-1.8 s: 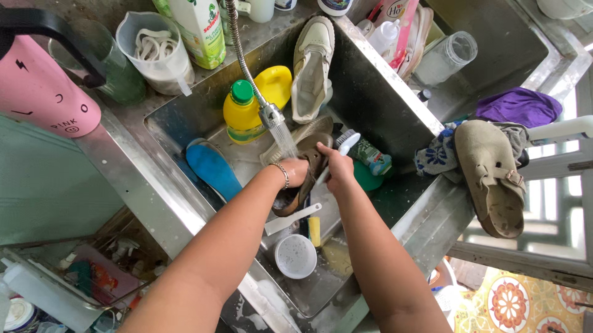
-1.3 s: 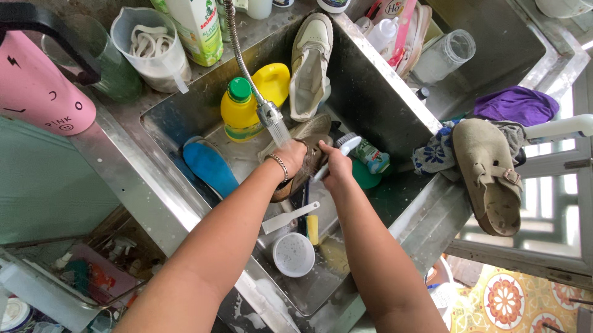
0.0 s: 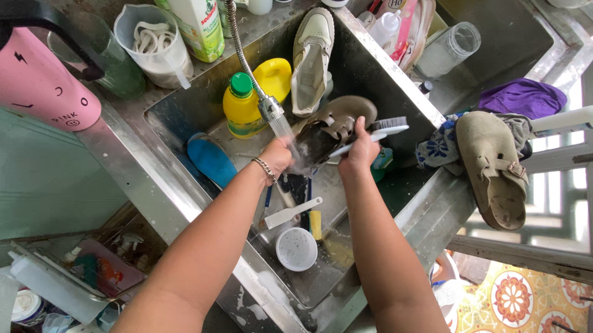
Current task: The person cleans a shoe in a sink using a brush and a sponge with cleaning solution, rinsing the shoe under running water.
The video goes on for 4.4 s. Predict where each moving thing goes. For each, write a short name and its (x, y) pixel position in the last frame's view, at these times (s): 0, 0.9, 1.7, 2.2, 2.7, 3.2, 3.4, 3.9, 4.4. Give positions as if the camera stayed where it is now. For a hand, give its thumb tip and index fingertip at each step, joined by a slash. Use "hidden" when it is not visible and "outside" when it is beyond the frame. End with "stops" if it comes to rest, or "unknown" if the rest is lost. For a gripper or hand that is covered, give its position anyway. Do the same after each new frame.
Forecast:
wet dark brown clog: (332, 132) (336, 135) (294, 228) (292, 272) (292, 273) (293, 278) (289, 265) (292, 259) (256, 183)
white scrub brush: (378, 133) (397, 156) (421, 226) (405, 280) (346, 301) (379, 285) (314, 316) (365, 239) (295, 146)
left hand: (298, 158)/(308, 144) (307, 148)/(313, 148) (331, 247)/(340, 231) (316, 293)/(323, 284) (320, 301)/(330, 283) (323, 300)/(327, 287) (312, 293)/(328, 274) (313, 281)/(315, 280) (286, 187)/(282, 198)
right hand: (363, 118)/(363, 120) (351, 145)/(361, 145) (412, 246)/(433, 227) (394, 294)/(410, 277) (352, 331)/(355, 309) (374, 300)/(379, 280) outside/(334, 317) (360, 255)/(369, 237) (299, 149)/(294, 145)

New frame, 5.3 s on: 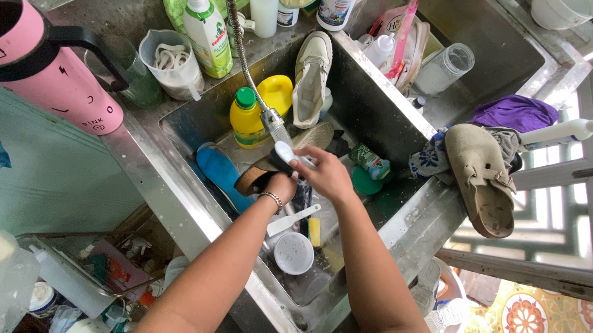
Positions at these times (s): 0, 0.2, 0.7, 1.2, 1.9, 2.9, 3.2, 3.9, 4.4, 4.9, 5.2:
wet dark brown clog: (262, 173) (267, 176) (265, 181) (273, 170) (268, 173) (272, 175) (277, 175) (276, 177) (286, 165) (282, 174) (279, 171)
white scrub brush: (290, 157) (309, 154) (290, 172) (304, 153) (314, 150) (322, 149) (325, 149) (332, 156) (344, 142) (317, 161) (307, 168)
left hand: (294, 178)/(292, 179) (298, 183)/(295, 184) (302, 184)/(296, 192) (302, 182)/(297, 185) (297, 171)/(300, 177) (288, 169)/(290, 168) (290, 170)/(290, 165) (298, 179)/(298, 178) (291, 173)/(291, 165) (282, 168)/(285, 165) (282, 163)/(286, 160)
right hand: (292, 165)/(297, 153) (304, 158)/(314, 149) (294, 182)/(296, 169) (304, 163)/(309, 151) (313, 157)/(321, 148) (318, 157)/(327, 149) (321, 159)/(331, 151) (330, 164)/(340, 156) (340, 150)/(350, 145) (317, 172)/(326, 161) (308, 180)/(315, 168)

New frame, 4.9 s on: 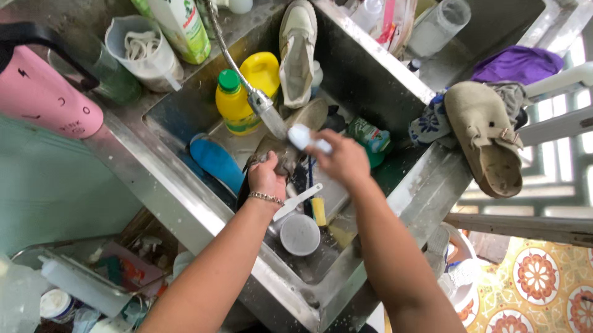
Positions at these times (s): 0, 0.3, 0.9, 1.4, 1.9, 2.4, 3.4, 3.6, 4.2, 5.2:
wet dark brown clog: (273, 157) (271, 154) (293, 138) (256, 157) (253, 158) (256, 157) (288, 142) (295, 133) (313, 150) (304, 263)
white scrub brush: (307, 140) (297, 148) (341, 118) (293, 141) (284, 137) (280, 130) (310, 123) (320, 116) (336, 126) (363, 247)
left hand: (272, 151)/(275, 148) (272, 145)/(276, 142) (281, 133)/(284, 131) (258, 151)/(263, 162) (256, 151)/(265, 160) (259, 151)/(264, 158) (261, 129)/(280, 135) (263, 127)/(282, 135) (317, 167)/(325, 155) (296, 256)/(299, 250)
right hand: (308, 151)/(316, 138) (300, 161)/(305, 147) (327, 119)/(333, 142) (297, 133)/(283, 153) (290, 126)/(270, 147) (284, 119)/(282, 140) (288, 128)/(289, 135) (289, 124)/(297, 128) (315, 128)/(310, 149) (363, 265)/(368, 243)

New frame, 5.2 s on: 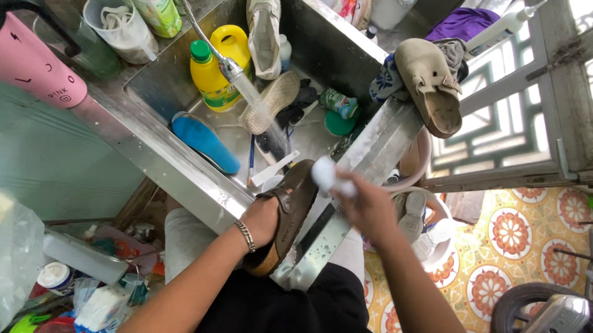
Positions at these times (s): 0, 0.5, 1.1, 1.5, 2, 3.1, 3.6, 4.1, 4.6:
wet dark brown clog: (287, 213) (287, 210) (291, 202) (290, 209) (289, 214) (282, 218) (280, 218) (284, 214) (276, 178)
white scrub brush: (331, 179) (334, 191) (305, 229) (338, 181) (384, 163) (344, 182) (306, 198) (326, 140) (308, 140)
left hand: (280, 206)/(283, 202) (279, 204)/(289, 195) (277, 206)/(286, 192) (283, 208)/(287, 203) (284, 212)/(290, 199) (278, 246)/(288, 238) (280, 242)/(283, 241) (283, 238)/(291, 229) (285, 190)/(289, 186)
right hand: (332, 194)/(335, 174) (335, 204)/(337, 184) (329, 241)/(315, 223) (338, 194)/(340, 176) (383, 174)/(392, 159) (346, 195)/(352, 179) (318, 213)/(313, 196) (326, 149)/(328, 135) (313, 148)/(312, 139)

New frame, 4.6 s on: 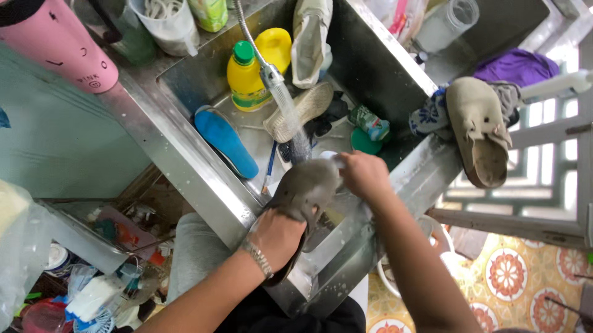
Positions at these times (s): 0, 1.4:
wet dark brown clog: (298, 203) (300, 152)
left hand: (307, 219)/(311, 214) (293, 117)/(279, 107)
right hand: (338, 170)/(338, 160) (301, 122)/(294, 128)

